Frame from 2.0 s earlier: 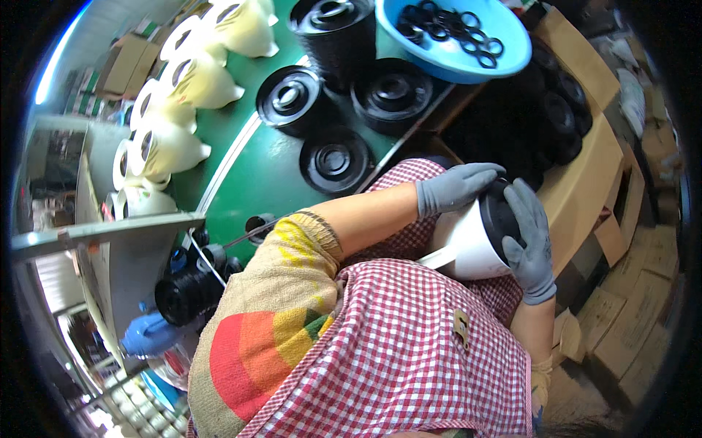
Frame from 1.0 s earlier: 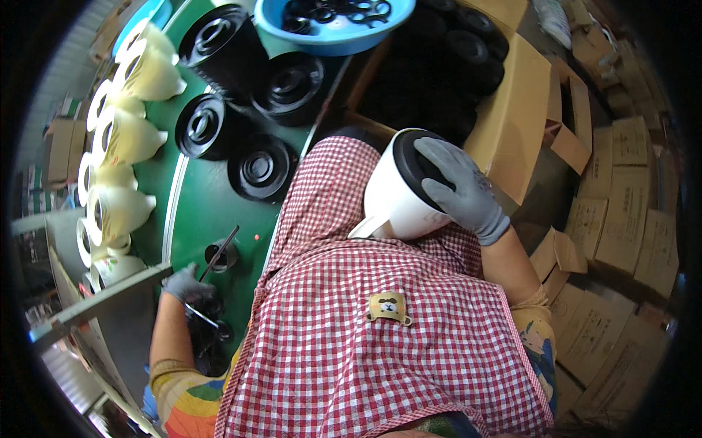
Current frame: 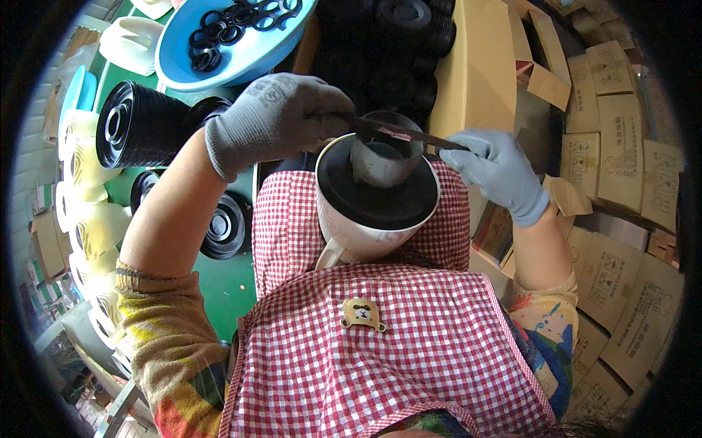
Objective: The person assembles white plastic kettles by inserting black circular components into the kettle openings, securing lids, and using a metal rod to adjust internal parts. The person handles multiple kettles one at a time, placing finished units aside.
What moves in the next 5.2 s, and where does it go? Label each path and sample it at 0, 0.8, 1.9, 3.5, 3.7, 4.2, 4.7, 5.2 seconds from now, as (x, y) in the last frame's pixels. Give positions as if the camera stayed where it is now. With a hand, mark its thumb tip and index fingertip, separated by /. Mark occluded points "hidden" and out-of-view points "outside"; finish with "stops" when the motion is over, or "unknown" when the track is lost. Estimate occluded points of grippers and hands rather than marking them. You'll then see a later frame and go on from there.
black round base cap: (377, 184) (377, 186) (377, 196) (355, 213) (358, 211) (359, 198) (359, 191) (351, 195)
metal T-handle socket wrench: (387, 145) (389, 154) (379, 179) (355, 194) (358, 198) (362, 183) (370, 174) (357, 165)
left hand: (337, 134)/(343, 113) (333, 154)/(355, 128) (336, 198)/(332, 207) (305, 192)/(315, 190) (305, 217)/(313, 214) (320, 230)/(337, 219) (356, 235)/(369, 212) (303, 174)/(313, 157)
right hand: (449, 155)/(444, 154) (448, 151)/(439, 138) (421, 162)/(411, 161) (403, 179)/(381, 156) (398, 195)/(377, 179) (397, 160)/(364, 144) (369, 143)/(345, 126) (401, 155)/(364, 119)

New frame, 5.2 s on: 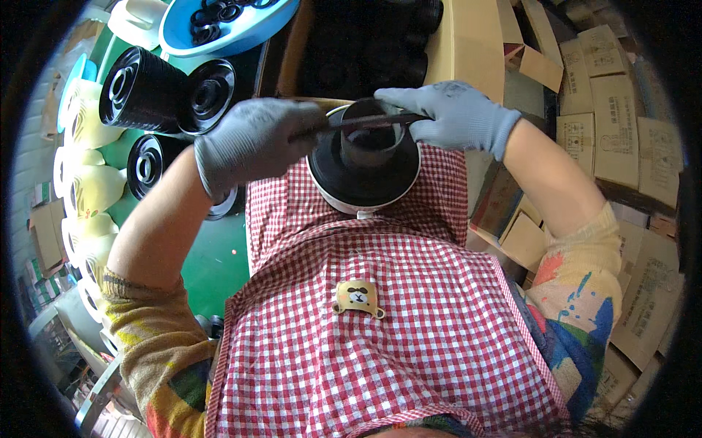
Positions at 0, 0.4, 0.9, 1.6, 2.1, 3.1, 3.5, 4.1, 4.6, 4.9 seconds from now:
metal T-handle socket wrench: (371, 131) (372, 134) (373, 135) (371, 145) (365, 139) (371, 130) (369, 139) (374, 133) (381, 122) (203, 190)
left hand: (312, 140)/(323, 124) (324, 121)/(337, 105) (339, 108)/(352, 97) (334, 137)/(324, 126) (330, 143)/(318, 139) (359, 69)/(374, 31) (379, 104)/(382, 100) (342, 158)/(340, 146) (417, 169)/(428, 180) (229, 248)/(238, 242)
right hand: (414, 125)/(376, 88) (411, 147)/(391, 114) (410, 163)/(396, 122) (415, 174)/(397, 132) (412, 149)/(389, 114) (370, 106)/(378, 59) (375, 185)/(380, 115) (422, 106)/(384, 81) (362, 66)/(334, 51) (400, 146)/(404, 88)

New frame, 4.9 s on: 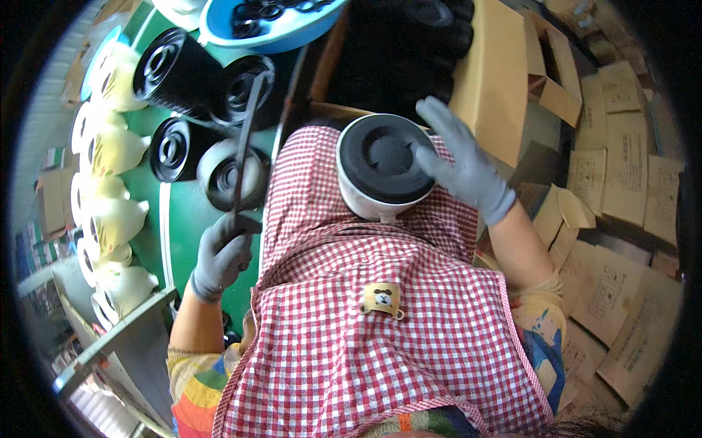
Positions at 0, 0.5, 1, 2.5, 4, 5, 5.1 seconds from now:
white plastic kettle: (382, 186) (368, 183) (371, 192) (376, 195) (379, 192) (383, 195) (383, 197)
black round base cap: (387, 159) (381, 155) (377, 166) (378, 182) (382, 173) (389, 171) (388, 170)
metal T-handle socket wrench: (235, 173) (202, 247) (194, 254) stops
left hand: (245, 232)/(254, 228) (220, 265)/(214, 269) (362, 142)/(376, 118) (363, 153)/(379, 133) (359, 145)/(368, 121) (353, 156)/(365, 135) (327, 158)/(342, 149)
right hand: (416, 159)/(426, 106) (388, 197)/(389, 141) (380, 205)/(385, 139) (378, 242)/(370, 158) (387, 232)/(382, 144) (400, 215)/(401, 129) (424, 198)/(427, 122)

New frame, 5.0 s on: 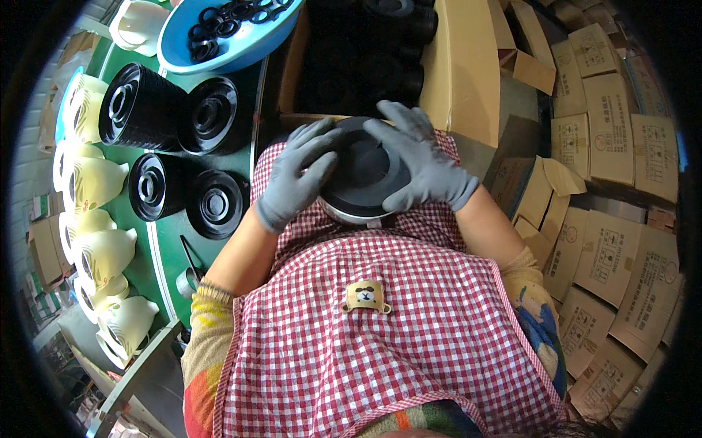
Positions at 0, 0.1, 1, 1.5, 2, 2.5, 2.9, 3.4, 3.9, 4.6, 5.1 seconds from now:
white plastic kettle: (362, 192) (363, 193) (363, 193) (363, 193) (363, 193) (360, 159) (337, 127) (288, 156) (181, 157) (155, 146) (122, 157)
black round base cap: (364, 168) (363, 168) (364, 160) (361, 155) (207, 149) (201, 208) stops
left hand: (327, 157)/(336, 135) (301, 163)/(315, 151) (307, 193)/(313, 159) (340, 206)/(332, 147) (168, 160)/(169, 134) (182, 234)/(171, 227) (322, 210)/(312, 148) (283, 187)/(263, 158) (162, 218)/(165, 189) (148, 213)/(155, 186) (127, 220)/(129, 184)
right hand: (382, 209)/(372, 123) (404, 188)/(398, 112) (409, 170)/(398, 114) (416, 162)/(390, 112) (396, 101)/(398, 71) (390, 118)/(376, 105) (376, 71)/(358, 61) (372, 48)/(356, 38) (389, 106)/(376, 103) (345, 121)/(335, 104) (298, 111)/(284, 35)

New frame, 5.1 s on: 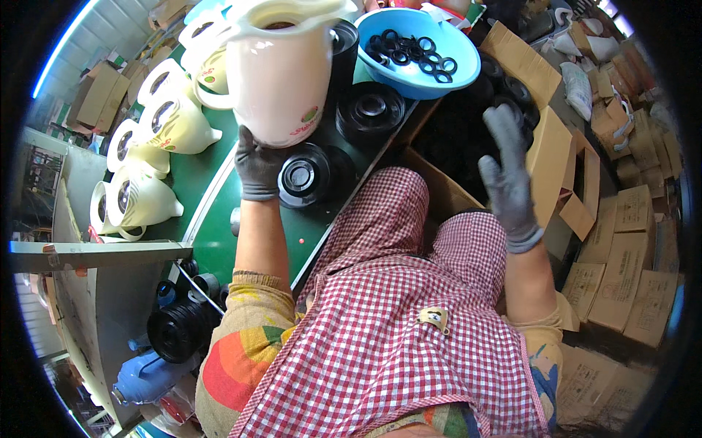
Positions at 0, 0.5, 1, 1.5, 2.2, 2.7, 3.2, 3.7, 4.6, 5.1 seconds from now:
white plastic kettle: (281, 77) (331, 114) (305, 119) (430, 131) (457, 200) (465, 227) (475, 233) (489, 240) (484, 239) (483, 238)
left hand: (242, 125)/(266, 101) (291, 157)/(304, 133) (288, 160)/(309, 144) (431, 188)/(438, 155) (354, 165)/(380, 160) (443, 226)/(448, 187) (442, 203)/(454, 188) (461, 223)/(478, 201) (449, 221)/(464, 198) (451, 206)/(462, 196)
right hand: (473, 163)/(491, 113) (364, 154)/(392, 42) (342, 131)/(345, 40) (516, 213)/(530, 180) (462, 260)/(526, 209) (458, 278)/(528, 224) (471, 285)/(537, 232) (483, 293)/(539, 235) (493, 294)/(545, 244) (492, 291)/(540, 243)

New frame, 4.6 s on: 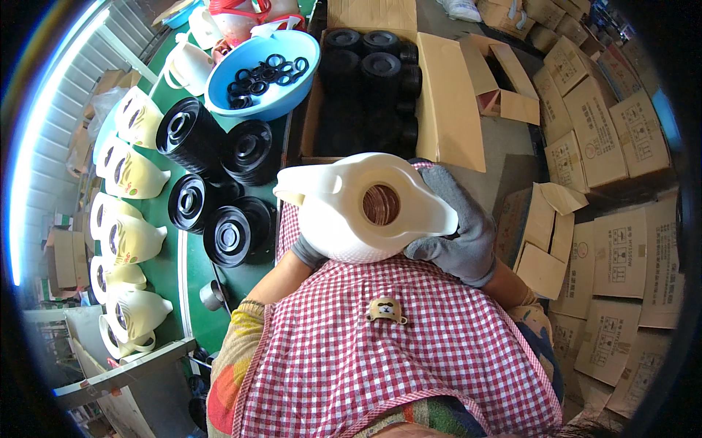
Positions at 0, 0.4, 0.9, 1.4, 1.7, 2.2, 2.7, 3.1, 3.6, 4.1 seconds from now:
white plastic kettle: (362, 208) (361, 208) (355, 211) (335, 151) (381, 175) (405, 135) (342, 195) (302, 209) (218, 276) (215, 263)
left hand: (348, 206)/(358, 175) (344, 191)/(357, 174) (309, 217)/(309, 195) (324, 201)/(331, 179) (363, 219)/(376, 202) (332, 193)/(330, 159) (334, 211)/(356, 180) (295, 220)/(317, 193) (209, 290)/(223, 273) (200, 276)/(216, 260)
right hand: (408, 254)/(435, 168) (408, 251)/(433, 170) (410, 254)/(419, 184) (422, 169)/(423, 132) (415, 162)/(409, 148) (479, 114)/(458, 105) (412, 157)/(392, 140) (329, 140)/(312, 141) (274, 137)/(283, 140) (280, 133)/(282, 137)

